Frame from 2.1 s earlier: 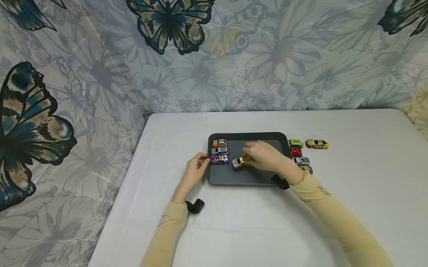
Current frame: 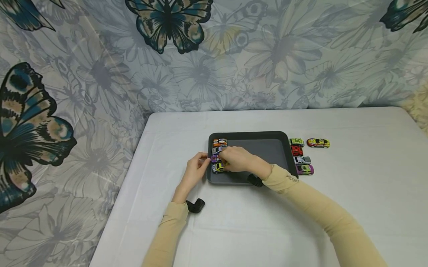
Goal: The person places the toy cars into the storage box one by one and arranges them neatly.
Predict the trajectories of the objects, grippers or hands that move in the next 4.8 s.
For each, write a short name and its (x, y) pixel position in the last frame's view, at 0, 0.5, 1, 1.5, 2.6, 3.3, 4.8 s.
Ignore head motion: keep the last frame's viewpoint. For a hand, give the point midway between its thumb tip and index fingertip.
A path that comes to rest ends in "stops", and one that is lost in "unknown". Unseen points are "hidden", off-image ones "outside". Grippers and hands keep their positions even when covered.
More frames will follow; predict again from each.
right hand: (230, 167) (229, 167) (229, 169) (231, 163) (307, 142) (325, 143) (329, 140)

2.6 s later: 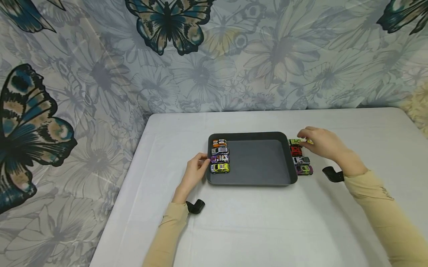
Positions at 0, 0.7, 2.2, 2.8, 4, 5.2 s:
yellow toy car with red trim: (312, 142) (316, 143) (317, 140) (298, 133) (251, 152) (226, 174)
right hand: (306, 143) (323, 143) (328, 141) (309, 135) (262, 153) (237, 174)

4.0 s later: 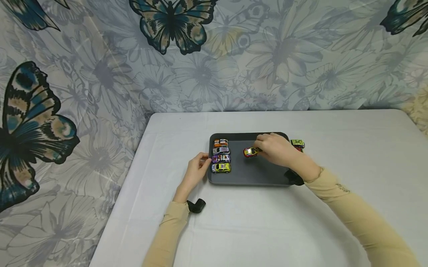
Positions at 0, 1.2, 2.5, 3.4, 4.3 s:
yellow toy car with red trim: (253, 152) (228, 174) (220, 177) stops
right hand: (263, 153) (239, 174) (230, 178) (230, 175) (274, 152)

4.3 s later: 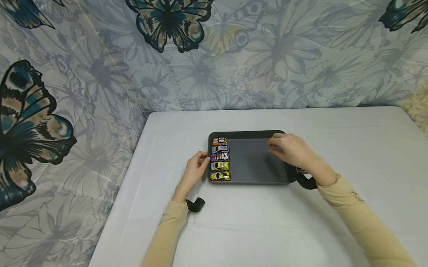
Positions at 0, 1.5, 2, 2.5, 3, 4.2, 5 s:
purple and green toy car: hidden (305, 169) (305, 169) (305, 168) (307, 165) (280, 136) (261, 137)
right hand: (273, 150) (310, 170) (311, 169) (312, 169) (317, 166) (290, 139) (270, 138)

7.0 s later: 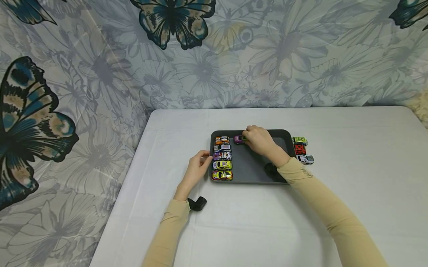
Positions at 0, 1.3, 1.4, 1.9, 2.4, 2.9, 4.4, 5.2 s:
white and black toy car: (305, 159) (305, 159) (305, 159) (305, 159) (305, 159) (305, 159) (305, 159) (310, 150)
right hand: (251, 140) (254, 138) (257, 137) (278, 136) (298, 142) (310, 153) (312, 159) (322, 151)

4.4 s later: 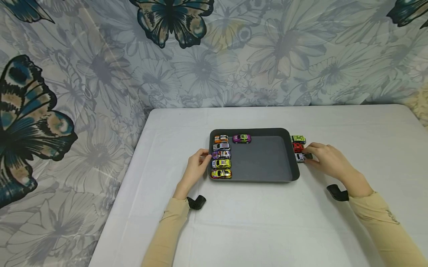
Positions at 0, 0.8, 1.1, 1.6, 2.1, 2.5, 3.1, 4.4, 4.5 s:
white and black toy car: (304, 157) (308, 148) (303, 142) (284, 138) (266, 140) (253, 142) (244, 145) stops
right hand: (311, 157) (320, 149) (315, 144) (295, 139) (277, 141) (263, 143) (254, 146) stops

